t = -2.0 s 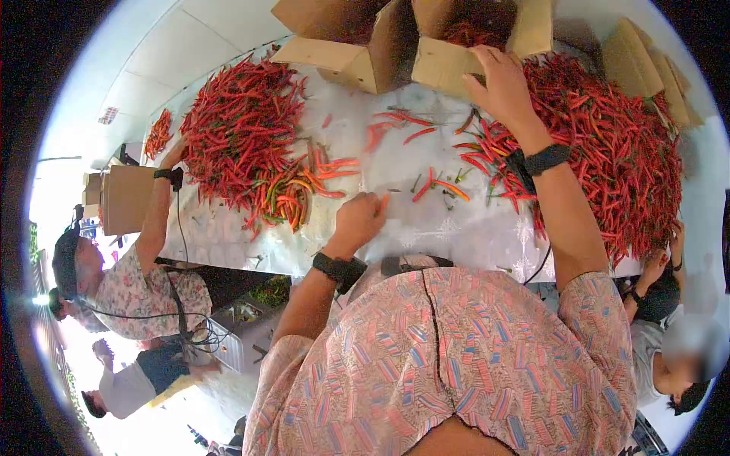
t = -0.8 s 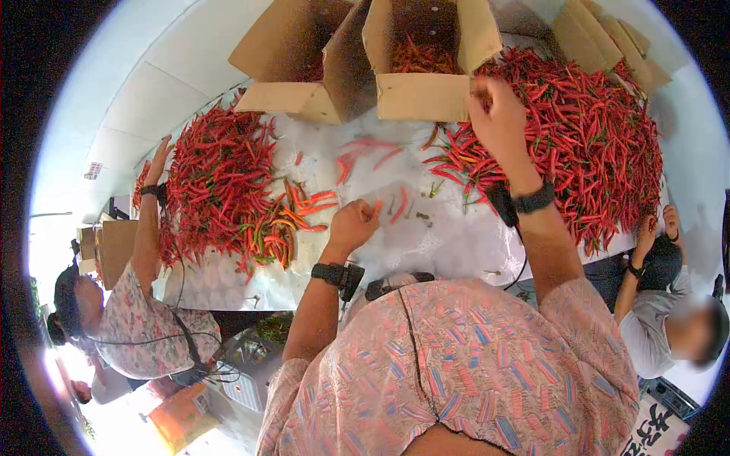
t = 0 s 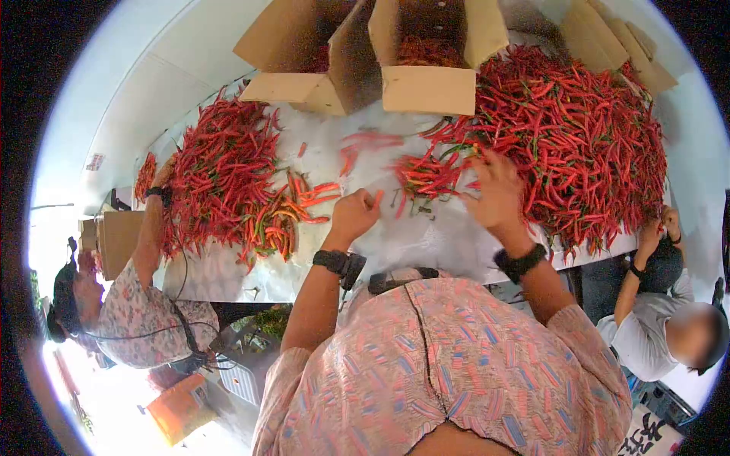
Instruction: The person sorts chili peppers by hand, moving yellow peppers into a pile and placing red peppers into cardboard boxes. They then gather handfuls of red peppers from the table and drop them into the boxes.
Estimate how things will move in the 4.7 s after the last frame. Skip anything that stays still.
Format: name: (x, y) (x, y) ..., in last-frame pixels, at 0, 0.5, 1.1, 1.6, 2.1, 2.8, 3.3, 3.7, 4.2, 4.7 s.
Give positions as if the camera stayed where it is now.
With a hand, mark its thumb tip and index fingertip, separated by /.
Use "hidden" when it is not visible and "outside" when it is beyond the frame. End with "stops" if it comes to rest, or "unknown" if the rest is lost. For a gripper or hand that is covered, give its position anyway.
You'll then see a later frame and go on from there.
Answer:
bunch of orange, green and red chilies: hidden hidden hidden hidden hidden hidden (333, 213) (320, 225) (337, 215) (336, 216)
left hand: (381, 199)/(367, 205) (380, 198)/(367, 202) (336, 264)/(331, 255) (287, 249)/(272, 238) (306, 212)/(299, 200) (342, 216)/(334, 199) (316, 220)/(313, 210) (325, 246)/(302, 219) (333, 237)/(317, 213) (337, 234)/(323, 207)
right hand: (471, 195)/(477, 160) (447, 180)/(443, 155) (452, 231)/(455, 209) (424, 226)/(427, 203) (433, 200)/(436, 189) (421, 175)/(415, 158) (353, 208)/(345, 190) (380, 203)/(375, 190) (361, 216)/(353, 194) (371, 189)/(383, 182)

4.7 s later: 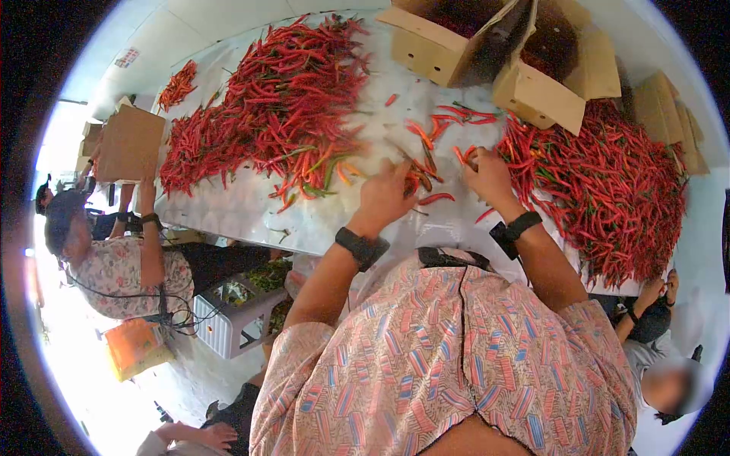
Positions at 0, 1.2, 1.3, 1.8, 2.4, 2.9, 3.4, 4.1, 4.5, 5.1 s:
bunch of orange, green and red chilies: (417, 178) (447, 179) (452, 182) (434, 153) (465, 165) (440, 187) (451, 177) (451, 185) (462, 186) (437, 185)
left hand: (412, 197)/(407, 165) (447, 189)/(444, 168) (449, 192)/(447, 176) (397, 164)/(396, 162) (426, 200)/(413, 195) (429, 201)/(422, 196) (415, 196)/(408, 190) (428, 185)/(424, 171) (362, 171)/(345, 159) (414, 177)/(407, 170)
right hand: (462, 164)/(471, 161) (443, 162)/(435, 165) (450, 162)/(444, 163) (439, 159)/(443, 154) (452, 163)/(457, 169) (439, 196)/(442, 191) (439, 184)/(446, 183) (435, 177)/(435, 183) (448, 178)/(454, 181) (426, 174)/(426, 180)

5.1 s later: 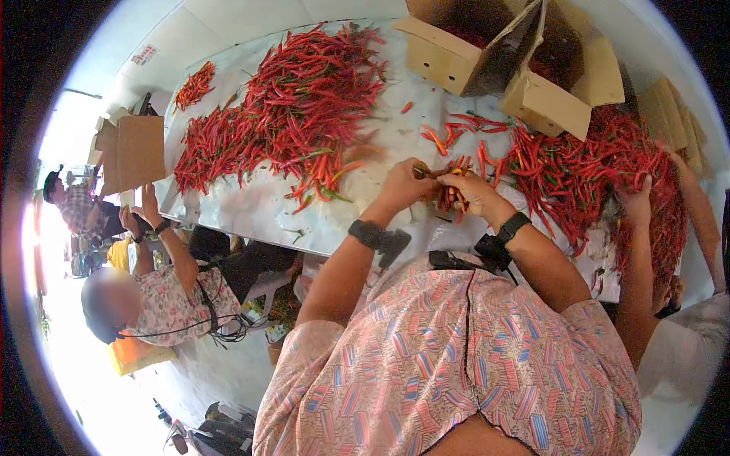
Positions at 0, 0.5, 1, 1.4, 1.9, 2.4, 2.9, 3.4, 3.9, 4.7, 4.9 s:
open cardboard box of red chilies: (461, 39) (461, 39) (461, 39) (461, 39) (461, 39) (461, 39) (461, 39) (461, 39) (461, 39) (455, 14) (452, 16)
open cardboard box of orange-red chilies: (559, 76) (559, 76) (559, 76) (559, 76) (559, 76) (559, 76) (559, 76) (559, 76) (568, 70) (561, 48) (561, 48)
bunch of orange, green and red chilies: (451, 189) (453, 189) (474, 189) (479, 191) (461, 184) (467, 174) (466, 169) (479, 95) hidden hidden hidden
left hand: (428, 181)/(422, 175) (418, 171)/(424, 157) (382, 170)/(380, 153) (379, 152)/(378, 136) (416, 168)/(408, 166) (457, 162)/(458, 156) (453, 150)/(457, 137) (412, 156)/(412, 153) (417, 159)/(414, 156) stops
right hand: (439, 178)/(440, 184) (442, 173)/(438, 174) (467, 172)/(465, 177) (472, 176)/(469, 175) (452, 170)/(452, 168) (465, 149)/(453, 154) (463, 148)/(456, 148) (486, 83)/(482, 87) (485, 63)/(492, 65) (512, 13)/(504, 31) (463, 15)/(489, 25)

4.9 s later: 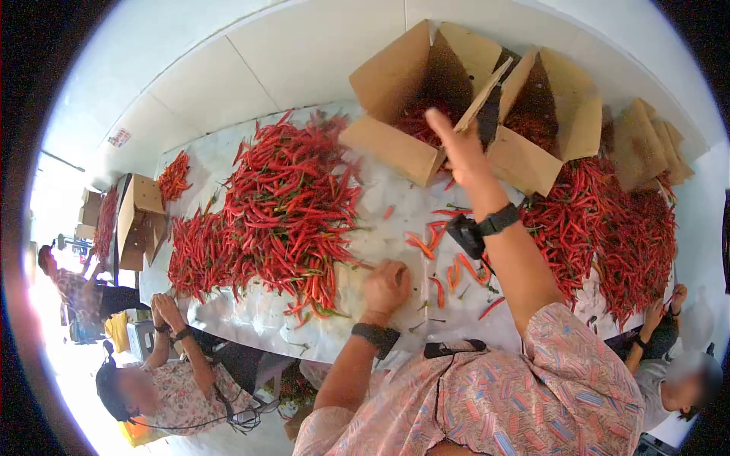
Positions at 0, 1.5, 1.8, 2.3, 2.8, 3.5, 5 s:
open cardboard box of red chilies: (424, 112) (384, 122) stops
open cardboard box of orange-red chilies: (540, 125) (540, 125) (540, 125) (540, 125) (538, 132) (525, 150) (525, 150)
left hand: (405, 271)/(403, 270) (406, 271)/(403, 269) (405, 271)/(402, 269) (404, 271)/(401, 269) (403, 273)/(401, 271) (403, 272)/(401, 269) (344, 305)/(339, 297)
right hand: (437, 114)/(463, 110) (436, 123)/(442, 107) (478, 158)/(478, 144) (457, 191)/(458, 176) (504, 138)/(525, 118) (480, 235)/(483, 223) (437, 263)/(438, 272)

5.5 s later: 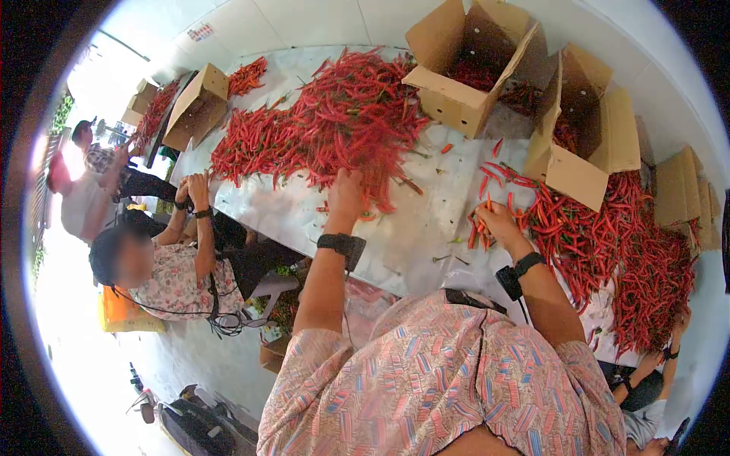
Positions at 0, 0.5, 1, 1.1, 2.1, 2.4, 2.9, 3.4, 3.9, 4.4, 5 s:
handful of yellow-green and orange chilies: (479, 227) (467, 218) (469, 230) (470, 231) (474, 231) (474, 231) (474, 231) (476, 230) (476, 230) (476, 228) (493, 225)
left hand: (359, 186)/(358, 177) (418, 190)/(416, 188) (386, 171)/(385, 164) (363, 171)/(360, 168) (420, 179)/(416, 165) (417, 193)/(415, 176) (375, 128)/(362, 100) (402, 174)/(403, 154) (393, 147)/(387, 133) (423, 191)/(428, 172) (417, 195)/(421, 174)
right hand: (478, 207)/(477, 217) (465, 197)/(459, 206) (466, 211)/(463, 212) (471, 213)/(468, 212) (475, 210)/(468, 214) (475, 209)/(469, 213) (477, 208)/(470, 213) (477, 209)/(469, 212) (477, 209)/(470, 212) (482, 208)/(472, 210) (489, 207)/(486, 206)

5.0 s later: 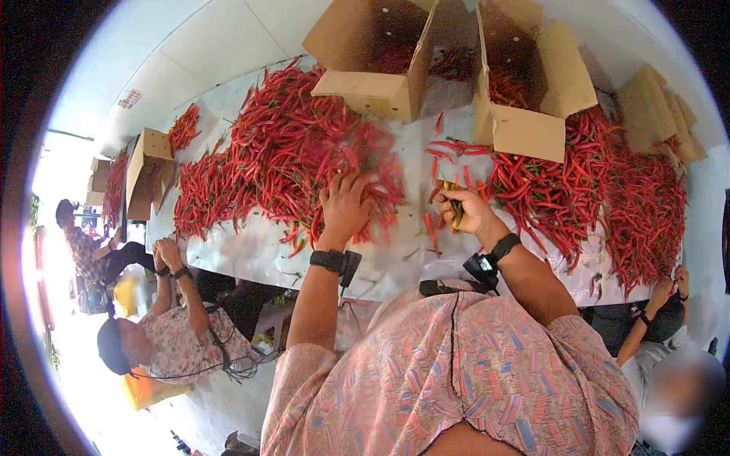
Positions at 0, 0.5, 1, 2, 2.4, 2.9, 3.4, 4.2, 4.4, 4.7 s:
single red chili pepper: hidden hidden hidden hidden hidden hidden hidden (471, 198) (442, 125) (448, 94)
left hand: (368, 200)/(365, 178) (367, 200)/(363, 180) (368, 200)/(364, 181) (377, 201)/(375, 179) (477, 210)/(484, 194) (479, 220)/(487, 200) (484, 214)/(490, 194) (470, 204)/(468, 201) (444, 143)/(441, 141) (452, 101)/(453, 96)
right hand: (444, 189)/(441, 189) (441, 179)/(438, 179) (439, 99)/(434, 103) (508, 224)/(504, 211) (547, 202)/(546, 196) (542, 203)/(541, 194) (548, 187)/(551, 181) (498, 204)/(496, 201) (503, 205)/(500, 205) (503, 206)/(500, 206)

